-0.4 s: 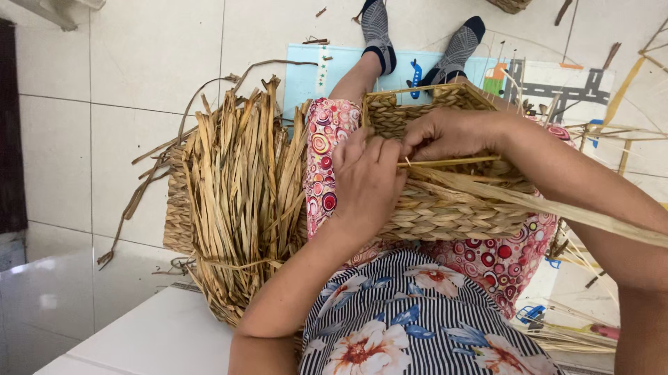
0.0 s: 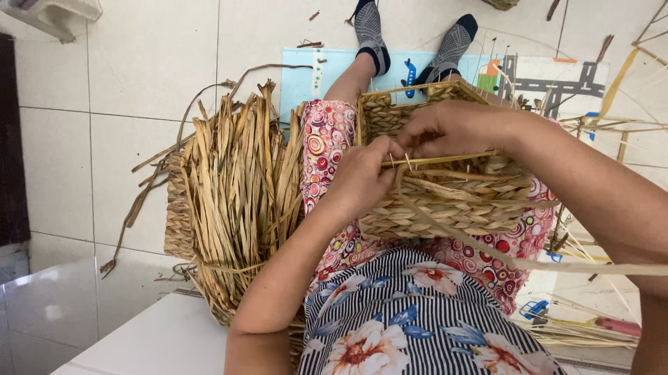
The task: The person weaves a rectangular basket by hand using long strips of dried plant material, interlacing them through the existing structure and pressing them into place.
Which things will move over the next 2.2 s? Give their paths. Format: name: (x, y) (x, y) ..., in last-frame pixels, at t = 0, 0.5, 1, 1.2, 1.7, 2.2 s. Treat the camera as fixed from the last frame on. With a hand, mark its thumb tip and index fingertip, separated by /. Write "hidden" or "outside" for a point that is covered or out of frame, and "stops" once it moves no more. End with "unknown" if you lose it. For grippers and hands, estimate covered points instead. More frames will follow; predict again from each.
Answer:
long dried plant strip: (491, 253) (442, 232) (418, 214) (448, 124) (477, 123) (508, 118)
left hand: (394, 171)/(397, 151) (400, 169)/(402, 149) (409, 167)/(406, 156) (408, 163)/(408, 155) (411, 164)/(422, 147) (433, 160)/(434, 155)
right hand: (415, 153)/(402, 148) (431, 134)/(432, 131) (432, 142)/(426, 128) (498, 102)/(499, 95) (512, 71)/(512, 77) (611, 38)/(615, 40)

